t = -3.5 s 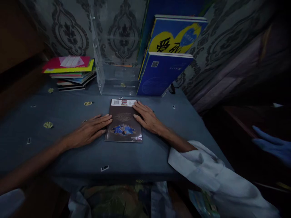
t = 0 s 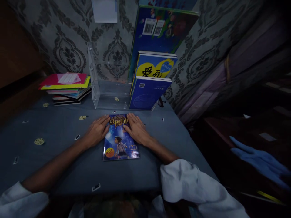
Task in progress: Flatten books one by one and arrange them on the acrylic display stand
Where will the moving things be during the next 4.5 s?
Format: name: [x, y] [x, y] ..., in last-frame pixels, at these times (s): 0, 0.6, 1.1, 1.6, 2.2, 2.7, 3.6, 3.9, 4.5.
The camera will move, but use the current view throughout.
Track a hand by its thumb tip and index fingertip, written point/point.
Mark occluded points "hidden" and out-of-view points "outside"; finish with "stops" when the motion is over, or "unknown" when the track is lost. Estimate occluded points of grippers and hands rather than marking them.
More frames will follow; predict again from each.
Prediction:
left hand: [109, 125]/[112, 118] [111, 126]/[113, 117] [126, 128]/[131, 121] [130, 150]/[140, 146] [126, 160]/[142, 160] [126, 160]/[140, 161] [128, 162]/[140, 161] [128, 162]/[140, 160] [127, 160]/[137, 162]
right hand: [123, 125]/[125, 116] [130, 120]/[127, 113] [133, 116]/[128, 110] [131, 119]/[128, 113] [129, 122]/[125, 115] [128, 125]/[126, 117] [116, 132]/[108, 129] [108, 132]/[101, 129] [106, 132]/[101, 126]

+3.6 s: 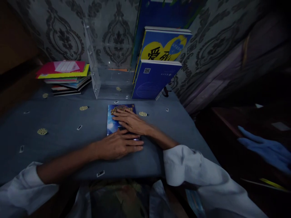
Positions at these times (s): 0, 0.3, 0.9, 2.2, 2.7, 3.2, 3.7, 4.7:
left hand: [131, 151]/[144, 150] [131, 151]/[143, 149] [130, 149]/[140, 150] [132, 147]/[140, 146] [116, 119]/[114, 108] [116, 153]/[118, 131] [126, 160]/[133, 140] [114, 117]/[114, 108]
right hand: [119, 122]/[110, 119] [110, 122]/[103, 119] [108, 122]/[102, 116] [122, 117]/[122, 108] [132, 135]/[129, 120] [138, 153]/[131, 139] [142, 154]/[132, 145] [130, 120]/[128, 110]

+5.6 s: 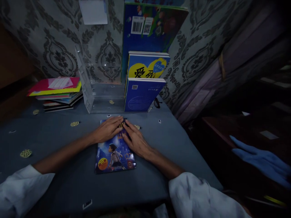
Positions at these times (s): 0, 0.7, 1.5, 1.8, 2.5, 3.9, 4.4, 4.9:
left hand: [122, 129]/[124, 120] [126, 130]/[129, 120] [124, 127]/[128, 119] [124, 126]/[128, 118] [125, 137]/[132, 129] [129, 170]/[137, 157] [128, 181]/[135, 164] [108, 187]/[121, 172]
right hand: [122, 134]/[121, 124] [124, 134]/[122, 125] [127, 171]/[122, 133] [127, 168]/[122, 133] [126, 167]/[123, 140] [131, 162]/[131, 151] [132, 167]/[126, 152] [132, 167]/[123, 157]

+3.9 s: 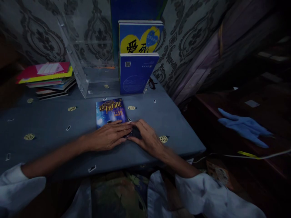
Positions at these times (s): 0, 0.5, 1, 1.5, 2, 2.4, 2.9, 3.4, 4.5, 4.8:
small blue-purple paperback with gold title: [112, 120] [112, 120] [112, 120] [112, 120] [112, 120] [112, 120] [112, 120] [112, 120] [125, 98] [147, 48]
left hand: [127, 140]/[134, 131] [126, 149]/[132, 137] [110, 155]/[119, 142] [96, 157]/[105, 144] [97, 156]/[105, 143] [97, 156]/[105, 143] [97, 152]/[105, 141] [103, 123]/[103, 113] [111, 92]/[113, 86] [128, 50]/[128, 36]
right hand: [129, 135]/[128, 126] [130, 139]/[123, 126] [129, 138]/[121, 131] [121, 142]/[114, 137] [96, 132]/[91, 127] [97, 116]/[92, 108] [112, 107]/[112, 100] [117, 124]/[116, 112] [138, 100]/[137, 98] [155, 63]/[158, 57]

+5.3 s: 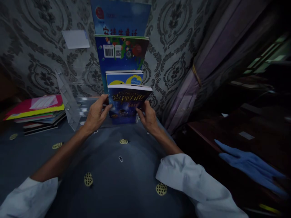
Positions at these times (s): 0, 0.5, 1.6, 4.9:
small blue-purple paperback with gold title: [127, 103] [124, 109] stops
left hand: [112, 104]/[113, 98] [112, 111]/[109, 108] [111, 111]/[108, 101] unknown
right hand: [136, 107]/[136, 105] [137, 112]/[137, 107] [136, 109]/[135, 101] [127, 134]/[125, 129]

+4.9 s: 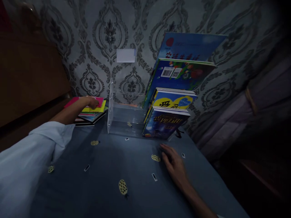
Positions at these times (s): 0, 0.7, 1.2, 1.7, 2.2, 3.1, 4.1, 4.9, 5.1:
thin pink book with white text panel: hidden [75, 116] [100, 160] [129, 167] stops
right hand: [162, 152]/[158, 146] [160, 155]/[154, 150] [156, 158]/[150, 153] [151, 162]/[146, 155] [149, 156]/[142, 150] [105, 185]/[96, 181] [112, 155]/[108, 154] [152, 155]/[146, 148] [154, 153]/[146, 147]

